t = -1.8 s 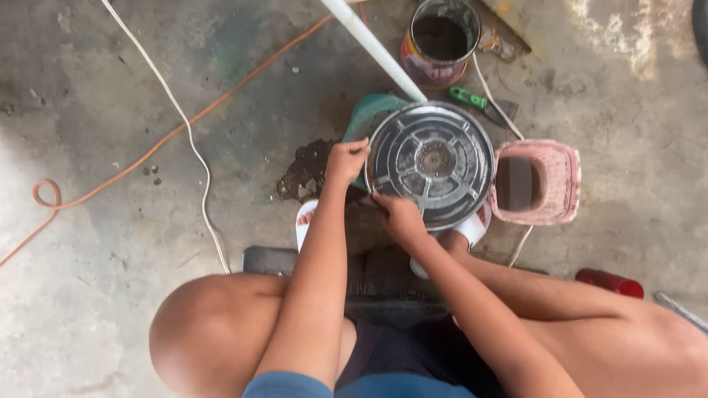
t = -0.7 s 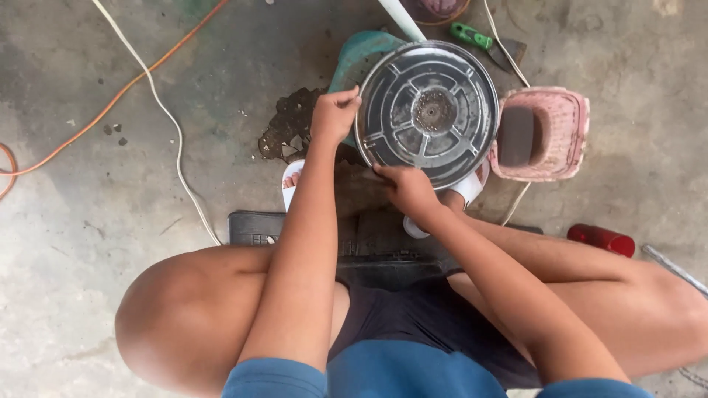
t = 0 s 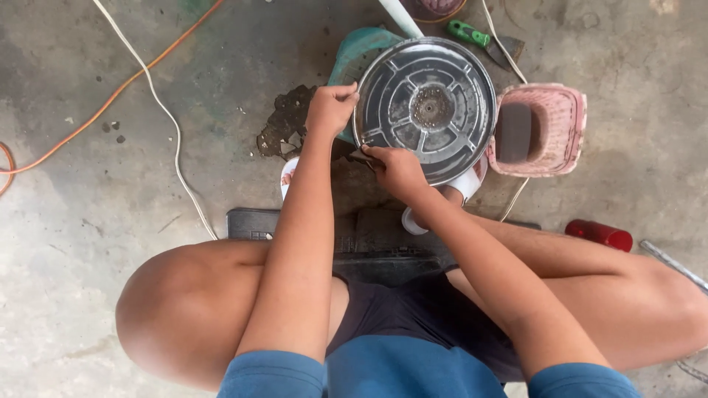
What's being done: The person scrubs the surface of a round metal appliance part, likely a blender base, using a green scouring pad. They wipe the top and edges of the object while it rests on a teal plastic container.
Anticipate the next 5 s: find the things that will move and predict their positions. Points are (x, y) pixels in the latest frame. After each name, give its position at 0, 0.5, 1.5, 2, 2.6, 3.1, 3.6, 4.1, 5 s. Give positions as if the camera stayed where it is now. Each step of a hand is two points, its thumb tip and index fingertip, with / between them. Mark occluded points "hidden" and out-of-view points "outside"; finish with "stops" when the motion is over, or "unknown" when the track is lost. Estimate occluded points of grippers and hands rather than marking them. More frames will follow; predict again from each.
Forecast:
small dark scouring pad: (367, 156) (382, 172) (375, 177) (382, 170) (379, 170) (385, 171) (382, 168) (376, 161) (372, 156)
right hand: (380, 164)/(365, 152) (394, 183)/(379, 171) (387, 188)/(377, 173) (388, 181)/(376, 168) (385, 182)/(380, 170) (389, 182)/(381, 170) (391, 177)/(384, 171) (381, 170)/(377, 162) (376, 164)/(373, 160)

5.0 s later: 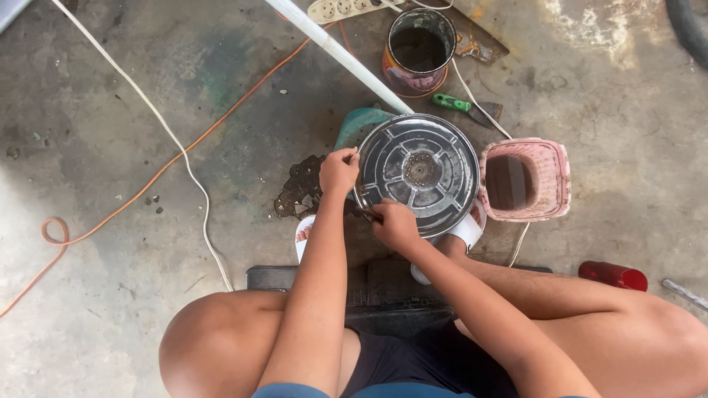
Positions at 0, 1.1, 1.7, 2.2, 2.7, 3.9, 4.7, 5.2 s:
small dark scouring pad: (372, 214) (385, 226) (371, 214) (370, 212) (376, 221) (369, 209) (364, 201) (365, 204)
right hand: (376, 221)/(374, 218) (388, 233)/(387, 231) (373, 216)/(371, 213) (372, 215)/(371, 211) (378, 225)/(377, 223) (371, 214)/(371, 214) (368, 208)/(369, 205) (368, 212)/(369, 213)

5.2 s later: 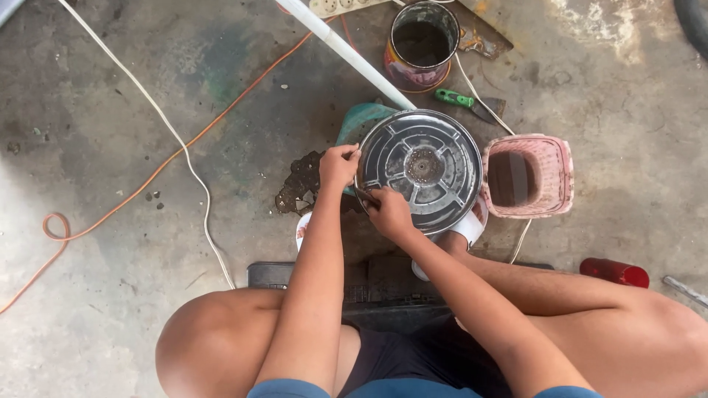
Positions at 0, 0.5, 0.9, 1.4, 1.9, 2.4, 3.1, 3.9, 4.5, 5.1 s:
small dark scouring pad: (366, 198) (376, 211) (376, 207) (381, 213) (375, 209) (366, 197) (378, 213) (381, 216) (365, 196) (375, 210)
right hand: (369, 205)/(370, 207) (374, 217)/(380, 218) (375, 213)/(377, 212) (383, 221)/(379, 221) (377, 215)/(377, 216) (371, 204)/(373, 206) (379, 221)/(383, 222) (380, 222)/(382, 221) (367, 203)/(370, 204) (374, 217)/(378, 218)

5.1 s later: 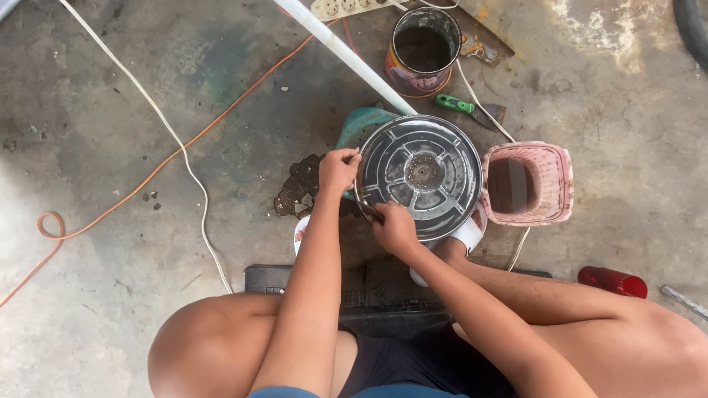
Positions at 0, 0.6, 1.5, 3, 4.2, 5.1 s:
right hand: (373, 219)/(377, 220) (368, 206)/(369, 210) (364, 209)/(366, 210) (375, 228)/(375, 230) (373, 221)/(373, 220) (373, 219)/(370, 219)

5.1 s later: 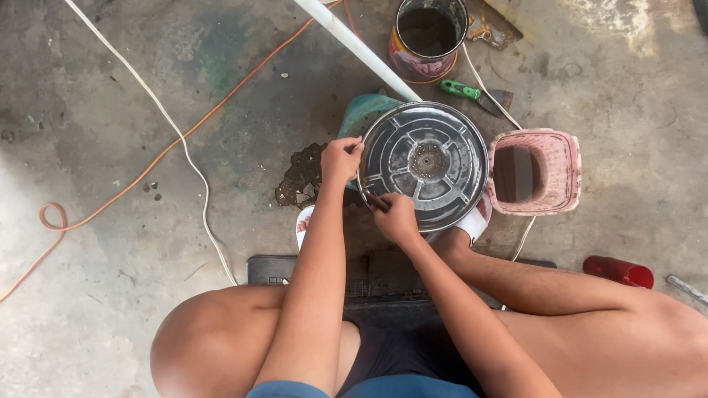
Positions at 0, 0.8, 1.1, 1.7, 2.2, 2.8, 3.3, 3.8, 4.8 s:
small dark scouring pad: (378, 203) (382, 208) (375, 194) (376, 199) (366, 188) (362, 214) (375, 232) (375, 224) (363, 201)
left hand: (358, 146)/(358, 141) (360, 146)/(360, 140) (360, 147)/(360, 141) (359, 144)/(359, 138) (361, 148)/(360, 143) (348, 151)/(346, 147) (349, 160)/(357, 138) (362, 154)/(367, 140) (360, 152)/(365, 144)
right hand: (377, 207)/(374, 207) (382, 212)/(378, 211) (375, 201)/(373, 201) (378, 204)/(375, 205) (370, 192)/(365, 194) (367, 221)/(368, 219) (376, 237)/(372, 231) (379, 231)/(374, 222) (365, 208)/(360, 205)

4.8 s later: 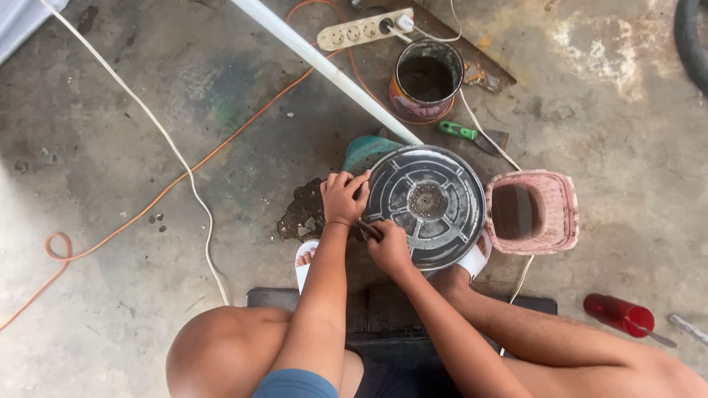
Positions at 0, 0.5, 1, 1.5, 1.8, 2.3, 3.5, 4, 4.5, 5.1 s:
small dark scouring pad: (370, 230) (379, 242) (384, 247) (373, 236) (385, 247) (372, 230) (374, 235) (367, 227) (370, 230) (377, 246)
right hand: (371, 237)/(366, 233) (381, 248)/(377, 248) (385, 254)/(380, 249) (375, 244)/(371, 238) (385, 253)/(379, 249) (374, 238)/(370, 234) (376, 243)/(373, 240) (371, 233)/(366, 229) (372, 239)/(368, 235) (380, 254)/(376, 248)

